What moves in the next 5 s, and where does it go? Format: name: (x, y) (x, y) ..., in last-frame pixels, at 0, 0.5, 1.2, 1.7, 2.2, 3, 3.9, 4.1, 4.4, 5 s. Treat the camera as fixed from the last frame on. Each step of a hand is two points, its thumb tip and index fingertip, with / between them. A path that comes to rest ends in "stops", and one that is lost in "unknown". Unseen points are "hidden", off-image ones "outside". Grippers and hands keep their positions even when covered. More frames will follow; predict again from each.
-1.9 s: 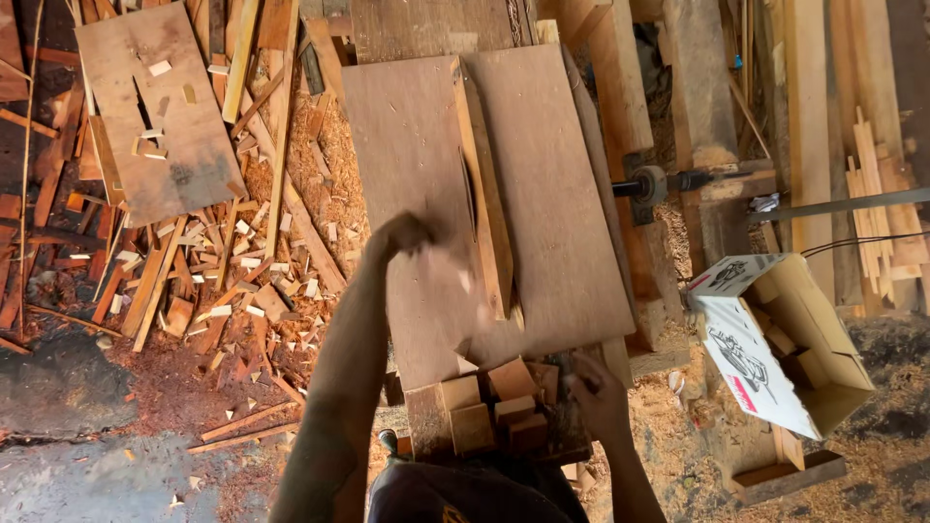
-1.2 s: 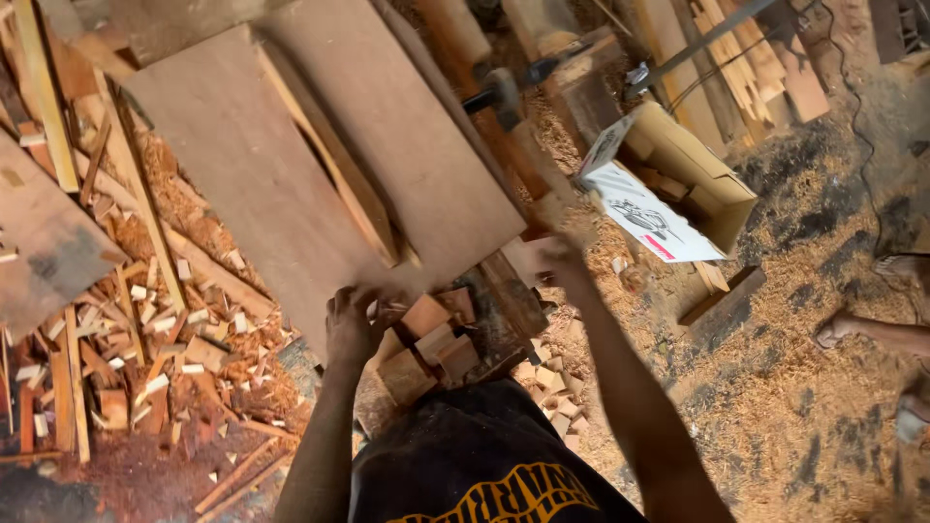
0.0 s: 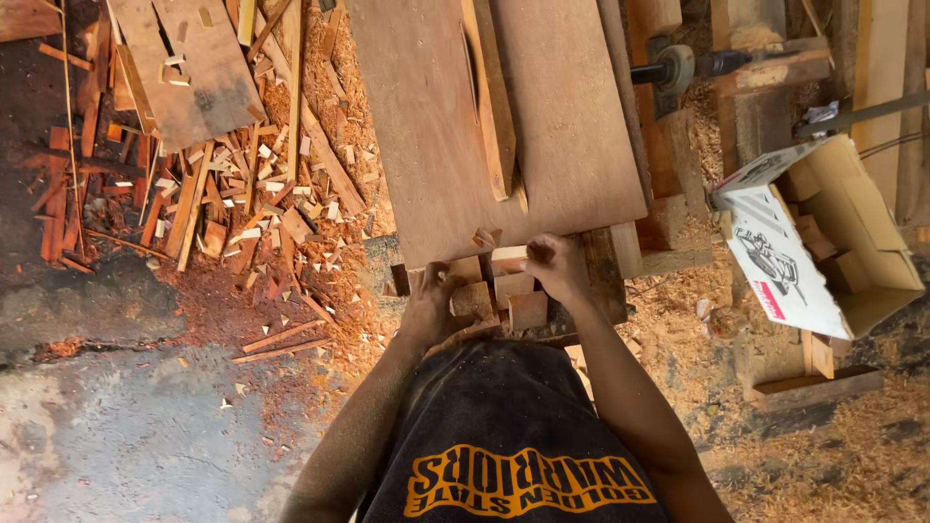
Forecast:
wooden block with pale sides: (510, 260) (463, 250) (474, 190) (460, 138) (456, 97) (522, 234) (481, 236) (478, 210) (473, 186) (462, 117)
left hand: (477, 320)/(465, 276) (447, 263)/(456, 258) (490, 253)/(472, 211) (495, 197)/(460, 157) (449, 235)/(432, 209) (495, 260)/(499, 250) (477, 224)/(487, 215) (462, 220)/(465, 207) (470, 239)/(475, 210) (458, 197)/(439, 164)
right hand: (521, 262)/(529, 244) (486, 262)/(495, 216) (484, 211)/(491, 161) (475, 157)/(480, 107) (477, 111)/(479, 63) (526, 255)/(558, 213) (499, 256)/(490, 204) (497, 231)/(496, 183) (491, 209)/(491, 159) (487, 135)/(487, 88)

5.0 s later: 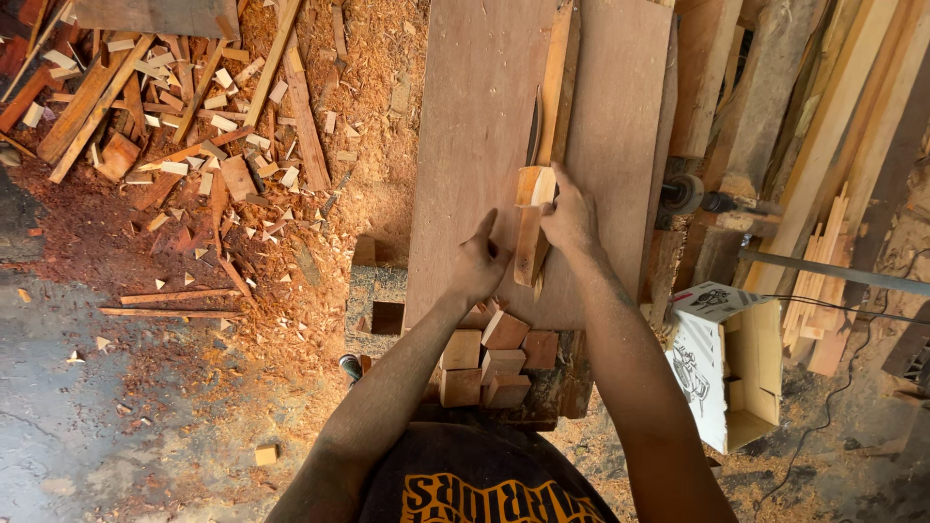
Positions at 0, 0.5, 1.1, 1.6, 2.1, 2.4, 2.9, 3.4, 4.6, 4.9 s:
wooden block with pale sides: (536, 186) (539, 171) (547, 313) (576, 317) (536, 309) (533, 264) (530, 208) (533, 179) (498, 156) (453, 253)
left hand: (501, 254)/(488, 213) (463, 303)/(451, 278) (535, 318)/(522, 307) (519, 324)/(516, 313) (519, 307)/(519, 290) (520, 291)/(512, 266) (533, 272)/(520, 222) (506, 312)/(501, 277) (486, 163)/(484, 161) (443, 238)/(453, 231)
right hand: (549, 207)/(561, 163) (550, 183)/(559, 140) (552, 341)/(575, 298) (565, 346)/(603, 322) (551, 336)/(566, 288) (536, 276)/(554, 235) (534, 229)/(554, 189) (539, 194)/(555, 154) (561, 354)/(566, 335) (558, 336)/(564, 321)

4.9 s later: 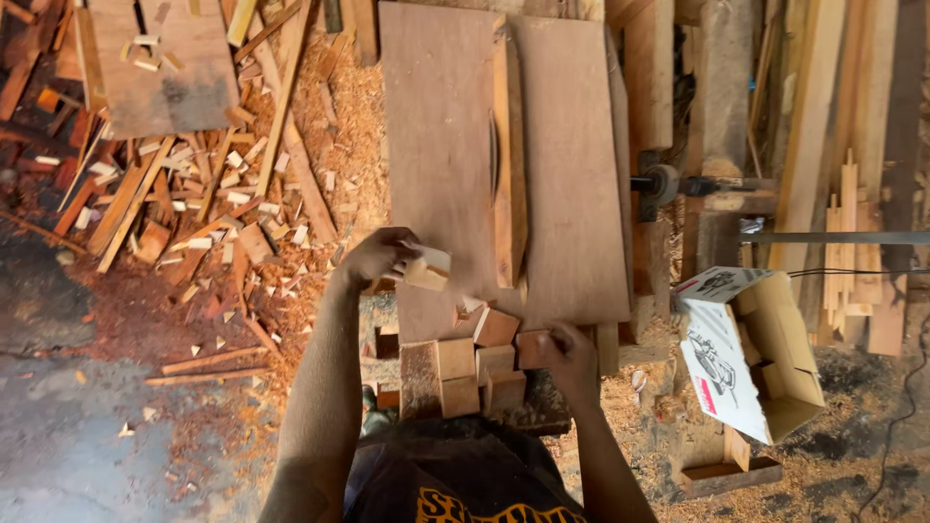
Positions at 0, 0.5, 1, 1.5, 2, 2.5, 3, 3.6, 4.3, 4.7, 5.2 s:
wooden block with pale sides: (426, 267) (490, 301) (491, 290) (496, 233) (495, 190) (488, 298) (450, 188) (426, 318) (721, 408) hidden hidden
left hand: (414, 254)/(424, 247) (470, 303)/(473, 298) (467, 285)/(467, 268) (499, 290)/(488, 245) (464, 315)/(455, 292) (470, 302)/(469, 287) (436, 188)/(434, 183) (416, 298)/(424, 295) (448, 329)/(470, 317) (419, 331)/(421, 322) (410, 350)/(404, 331)
right hand: (542, 334)/(547, 318) (491, 316)/(501, 284) (503, 307)/(508, 262) (502, 249)/(514, 211) (502, 205)/(513, 165) (504, 314)/(509, 271) (526, 321)/(541, 281) (534, 355)/(534, 330) (727, 402)/(728, 399) (580, 359)/(589, 351) (502, 352)/(511, 341)

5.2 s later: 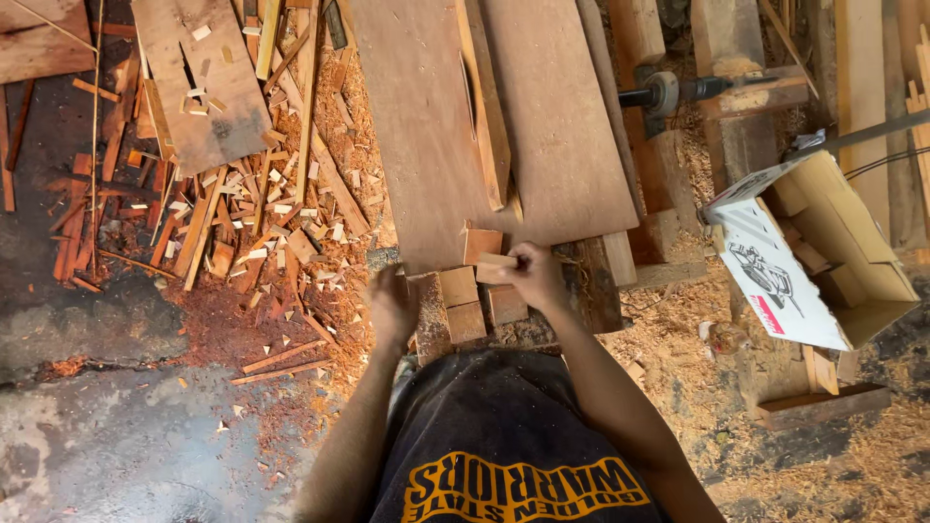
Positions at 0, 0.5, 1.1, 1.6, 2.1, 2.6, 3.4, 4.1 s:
reddish wooden block: (496, 269) (490, 244) (475, 192) (460, 149) (456, 118) (461, 114) (498, 241) (471, 254)
left hand: (411, 279)/(403, 263) (479, 256)/(489, 253) (478, 232)/(469, 212) (488, 213)/(465, 175) (434, 233)/(422, 209) (420, 255)/(415, 243) (485, 263)/(485, 246) (476, 247)/(488, 236)
right hand: (499, 269)/(507, 259) (511, 260)/(520, 221) (489, 212)/(495, 168) (481, 169)/(484, 123) (478, 138)/(483, 92) (480, 128)/(482, 85) (507, 262)/(527, 218) (496, 276)/(480, 222)

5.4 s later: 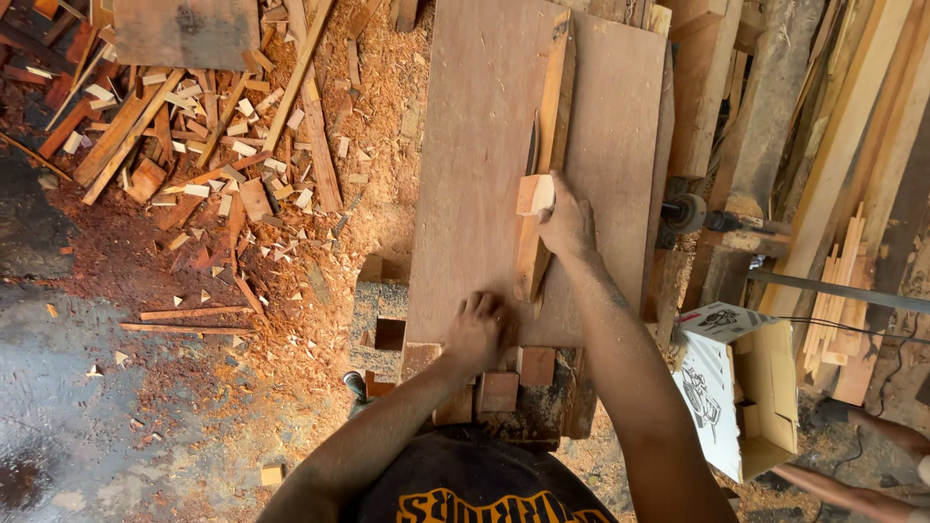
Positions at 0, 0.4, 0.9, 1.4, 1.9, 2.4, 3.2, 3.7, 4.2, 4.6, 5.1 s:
reddish wooden block: (535, 195) (543, 173) (534, 320) (518, 319) (486, 179) (499, 308) (524, 237) (534, 208) (525, 278) (527, 320) (526, 307)
left hand: (510, 327)/(509, 305) (492, 345)/(498, 316) (484, 277)/(484, 266) (508, 305)/(513, 301) (478, 177)/(472, 175) (487, 288)/(493, 285) (519, 299)/(515, 252) (472, 308)/(491, 287) (343, 241)/(334, 234) (509, 307)/(517, 298) (501, 298)/(500, 283)
right hand: (546, 211)/(558, 168) (554, 187)/(565, 145) (538, 344)/(560, 307) (524, 338)/(537, 321) (550, 360)/(555, 350) (518, 335)/(533, 290) (526, 261)/(547, 220) (539, 220)/(558, 181) (528, 291)/(545, 257) (520, 351)/(536, 334) (537, 328)/(539, 287)

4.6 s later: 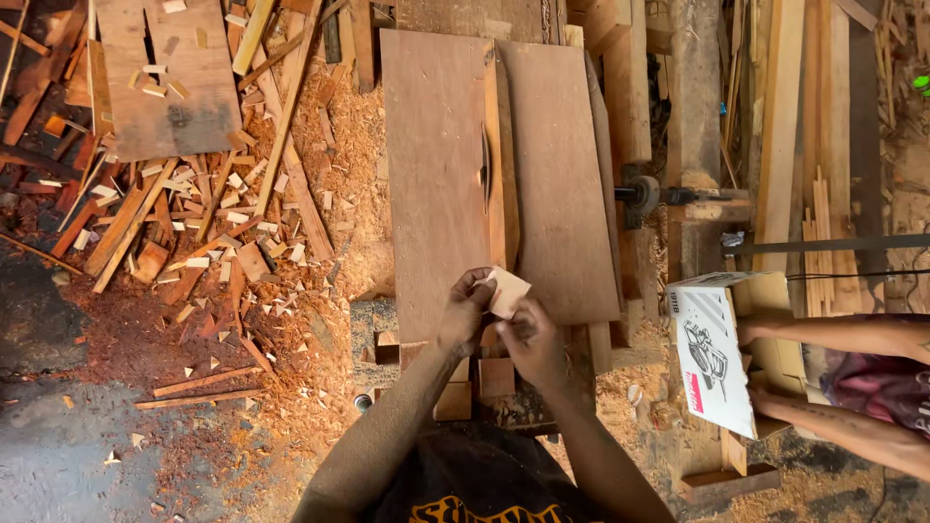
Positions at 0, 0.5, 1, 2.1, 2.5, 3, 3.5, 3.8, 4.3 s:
reddish wooden block: (506, 292) (505, 285) (497, 224) (502, 295) (446, 161) (413, 283) (588, 349) (739, 381) hidden
left hand: (487, 284)/(495, 276) (482, 282)/(480, 270) (500, 285)/(491, 248) (485, 281)/(490, 275) (440, 164)/(438, 163) (407, 269)/(408, 267) (462, 326)/(459, 283) (466, 337)/(468, 297) (520, 351)/(499, 303)
right hand: (504, 321)/(515, 301) (517, 298)/(513, 262) (498, 243)/(510, 201) (518, 304)/(514, 260) (529, 312)/(538, 286) (535, 327)/(538, 310) (581, 344)/(584, 343) (750, 384)/(737, 382) (586, 350)/(589, 333)

